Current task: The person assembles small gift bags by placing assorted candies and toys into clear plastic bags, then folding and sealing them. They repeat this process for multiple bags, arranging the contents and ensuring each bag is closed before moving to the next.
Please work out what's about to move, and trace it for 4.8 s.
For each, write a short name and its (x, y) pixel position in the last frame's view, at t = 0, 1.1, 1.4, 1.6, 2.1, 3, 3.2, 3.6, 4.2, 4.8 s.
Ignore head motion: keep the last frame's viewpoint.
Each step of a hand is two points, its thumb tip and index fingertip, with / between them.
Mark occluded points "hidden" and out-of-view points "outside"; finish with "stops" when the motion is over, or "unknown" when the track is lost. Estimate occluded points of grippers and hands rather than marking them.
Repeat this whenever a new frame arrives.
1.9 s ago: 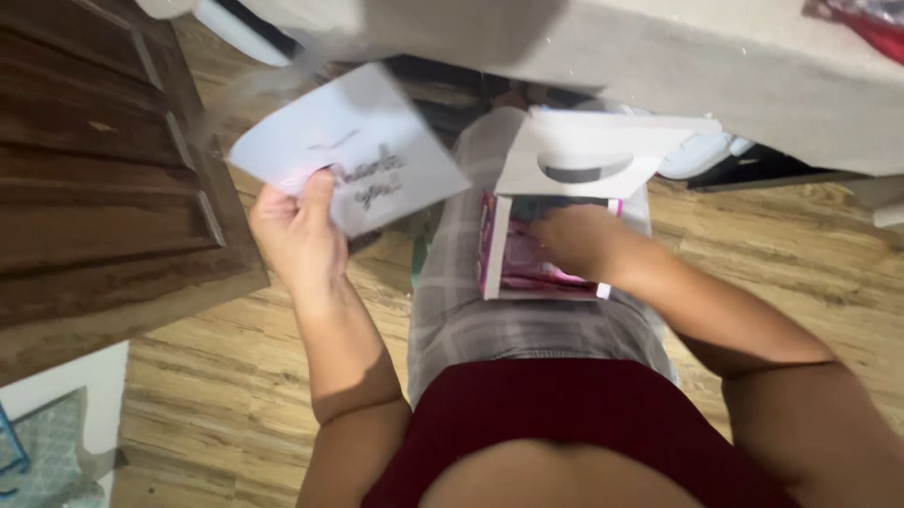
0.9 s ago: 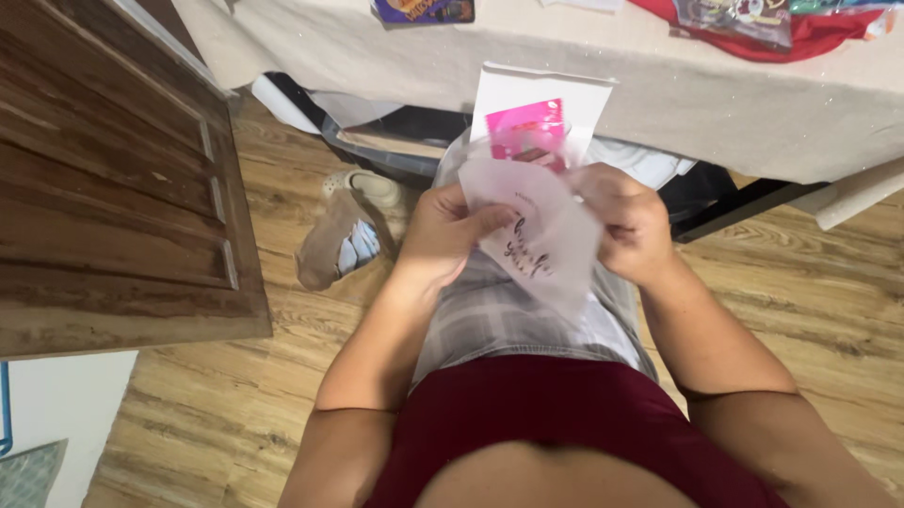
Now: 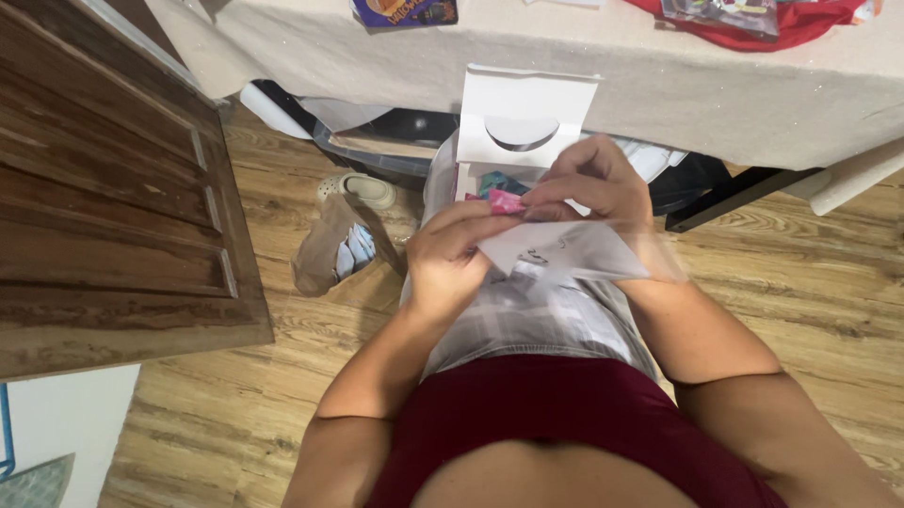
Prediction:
frosted Thank You bag: (565, 250) (515, 175) (513, 187) (507, 181) (519, 157) (539, 141) (527, 139) (515, 136) (496, 130) (487, 163)
pink monster candy packet: (508, 203) (553, 147) (534, 148) (544, 145) (578, 99) (641, 11) (624, 28) (570, 83) (551, 67) (525, 105)
left hand: (499, 236)/(509, 218) (487, 199)/(484, 177) (493, 188)/(495, 181) (487, 182)/(490, 176) (485, 190)/(486, 169) (493, 147)/(495, 131) (494, 142)/(493, 124) (488, 128)/(484, 106) (487, 100)/(499, 83) (494, 118)/(506, 79)
right hand: (530, 215)/(530, 195) (555, 116)/(558, 103) (536, 112)/(528, 98) (563, 110)/(548, 102) unknown

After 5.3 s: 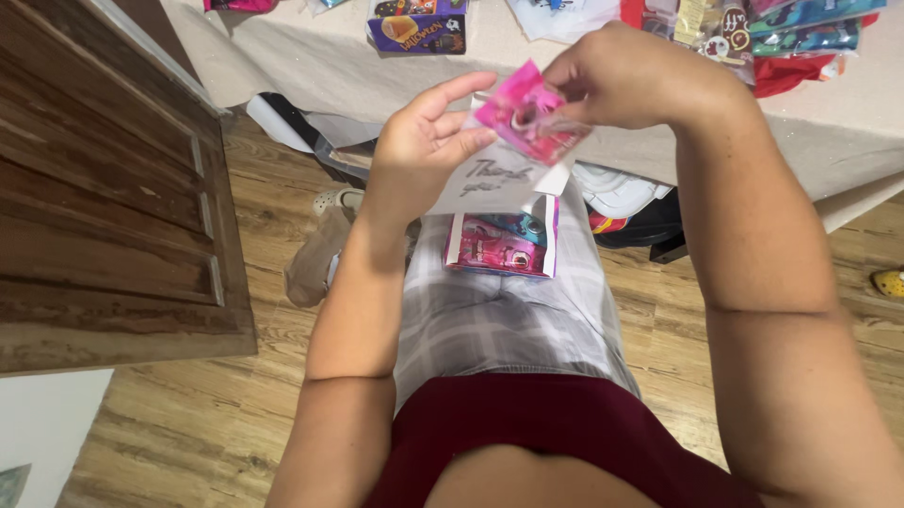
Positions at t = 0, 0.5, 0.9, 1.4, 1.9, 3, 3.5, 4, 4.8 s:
frosted Thank You bag: (501, 167) (496, 149) (532, 141) (515, 95) (513, 104) (345, 91) (345, 88) (374, 77) (461, 91)
pink monster candy packet: (530, 116) (499, 117) (524, 128) (515, 103) (513, 111) (372, 115) (368, 110) (386, 103) (456, 124)
left hand: (491, 138)/(496, 86) (439, 82)/(445, 68) (435, 86)/(439, 58) (439, 136)/(416, 75) (448, 158)/(433, 85) (352, 138)/(343, 120) (351, 132)/(341, 115) (373, 122)/(364, 100) (436, 146)/(432, 112)
right hand: (553, 135)/(541, 112) (535, 108)/(520, 89) (537, 73)/(529, 80) (538, 55)/(532, 51) (506, 65)/(502, 55) outside outside unknown

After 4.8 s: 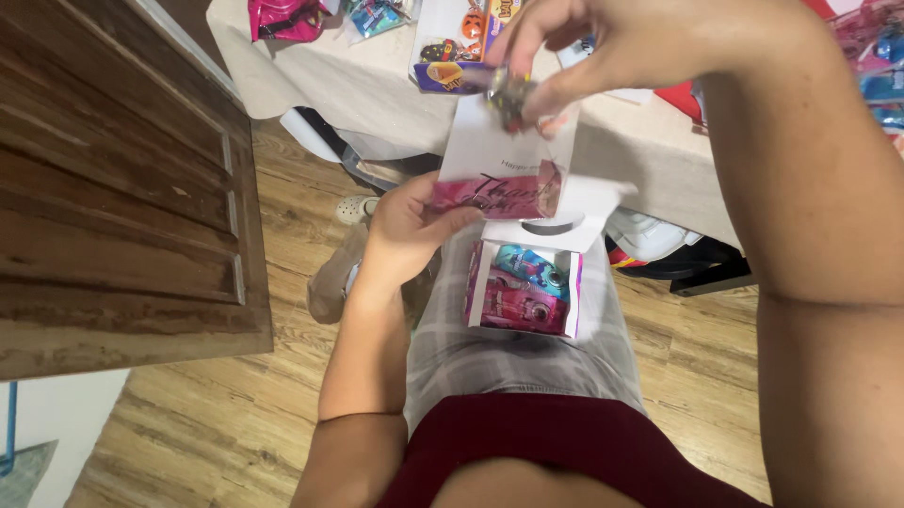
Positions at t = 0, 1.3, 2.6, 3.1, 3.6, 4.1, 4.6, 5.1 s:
frosted Thank You bag: (506, 162) (461, 144) (506, 109) (543, 133) (485, 135) (533, 144) (546, 143) (580, 178)
pink monster candy packet: (497, 193) (481, 173) (512, 138) (541, 176) (501, 169) (543, 175) (555, 174) (586, 213)
dark wrapped Halloween lollipop: (508, 96) (441, 161) (477, 140) (500, 161) (457, 154) (501, 163) (515, 161) (537, 192)
small blue triangular candy packet: hidden hidden hidden (585, 122) (516, 123) (562, 134) (578, 134) (615, 170)
brown and cream coffee candy: hidden hidden hidden hidden hidden hidden outside (557, 159)
left hand: (476, 214)/(474, 178) (449, 177)/(452, 155) (497, 145)/(498, 130) (516, 175)/(522, 157) (469, 164)/(474, 148) (515, 173)/(520, 165) (533, 168)/(535, 154) (558, 207)/(561, 183)
right hand: (534, 115)/(516, 97) outside unknown

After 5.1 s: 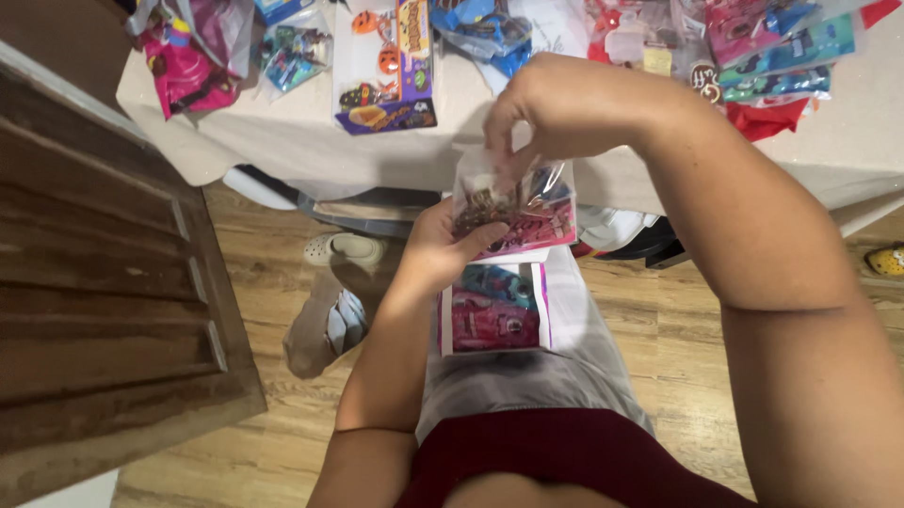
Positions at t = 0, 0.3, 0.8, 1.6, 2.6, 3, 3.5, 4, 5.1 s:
frosted Thank You bag: (514, 200) (503, 216) (534, 305) (522, 277) (530, 282) (521, 312) (536, 288) (512, 280) (531, 290)
pink monster candy packet: (530, 230) (525, 256) (559, 340) hidden hidden hidden hidden hidden (537, 332)
dark wrapped Halloween lollipop: (477, 219) (464, 252) (506, 354) hidden hidden hidden hidden hidden hidden
small blue triangular candy packet: (548, 183) (535, 199) (544, 286) (527, 284) (503, 289) (508, 298) (516, 310) (486, 291) (505, 296)
brown and cream coffee candy: (484, 189) (476, 219) (491, 311) hidden hidden hidden hidden hidden hidden
left hand: (500, 229)/(500, 204) (492, 249)/(489, 214) (460, 260)/(464, 244) (552, 331)/(508, 265) (491, 252)/(504, 228) (507, 272)/(513, 241) (509, 276)/(520, 242) (456, 264)/(464, 218) (475, 273)/(487, 241)
right hand: (514, 186)/(506, 169) (549, 194)/(520, 137) (572, 243)/(571, 189) (561, 260)/(573, 245) (585, 259)/(619, 216) (524, 285)/(513, 274) (595, 221)/(590, 225) (658, 236)/(661, 210) (592, 236)/(588, 220)

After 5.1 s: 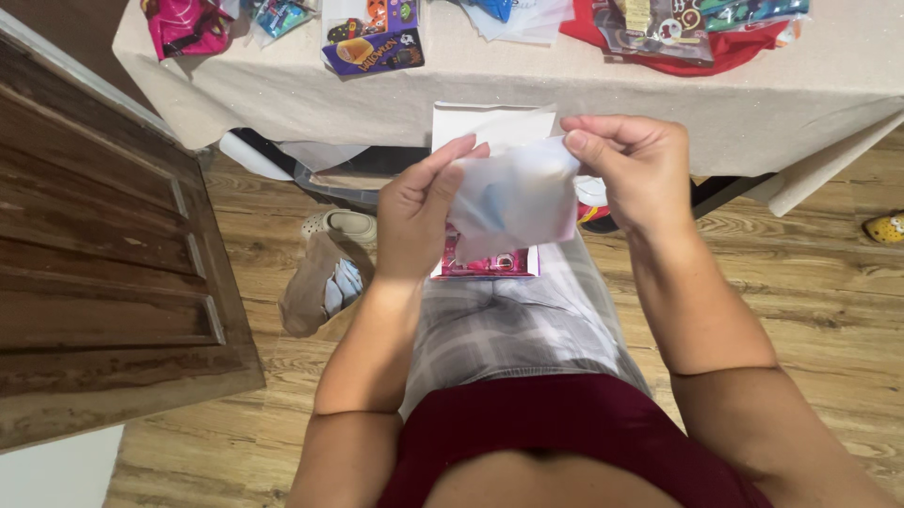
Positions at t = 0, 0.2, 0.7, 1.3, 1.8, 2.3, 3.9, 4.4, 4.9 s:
frosted Thank You bag: (516, 195) (523, 211) (525, 228) (498, 212) (505, 140) (503, 170) hidden hidden hidden
pink monster candy packet: (523, 237) (531, 259) (527, 269) hidden hidden (514, 205) hidden hidden hidden
small blue triangular candy packet: (490, 202) (494, 204) (497, 230) (481, 217) (496, 126) (517, 160) hidden hidden hidden
frosted Thank You bag: (523, 21) (523, 21) (523, 21) (523, 21) (523, 21) (523, 21) hidden (509, 33) outside
left hand: (459, 169)/(472, 143) (461, 168)/(479, 146) (439, 202)/(460, 202) (478, 189)/(462, 191) (509, 193)/(482, 144) (456, 156)/(471, 144) (387, 134)/(395, 116) (361, 158)/(366, 143) (421, 137)/(443, 126)
right hand: (574, 139)/(571, 126) (587, 141)/(581, 134) (620, 169)/(608, 183) (523, 199)/(529, 178) (532, 152)/(533, 143) (562, 169)/(605, 71) outside (572, 39)/(574, 40) outside

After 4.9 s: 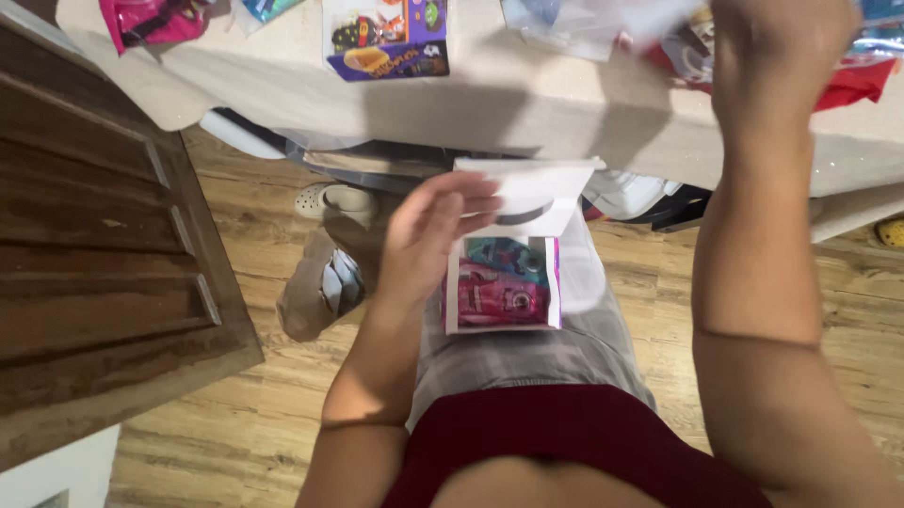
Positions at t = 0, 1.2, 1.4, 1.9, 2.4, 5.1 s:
frosted Thank You bag: (636, 17) (394, 273) (406, 308) (538, 366) (550, 383) (511, 284)
blue monster candy packet: (504, 257) (490, 231) (491, 232) (493, 233) (551, 277) (568, 217)
left hand: (448, 199)/(472, 178) (387, 280)/(364, 260) (362, 325)/(351, 287) (516, 360)/(516, 257) (518, 373)/(538, 315) (504, 278)/(492, 218)
right hand: (725, 8)/(716, 12) (506, 260)/(510, 252) (517, 263)/(508, 254) (543, 286)/(529, 265) (562, 287)/(551, 271) (608, 203)/(610, 175)

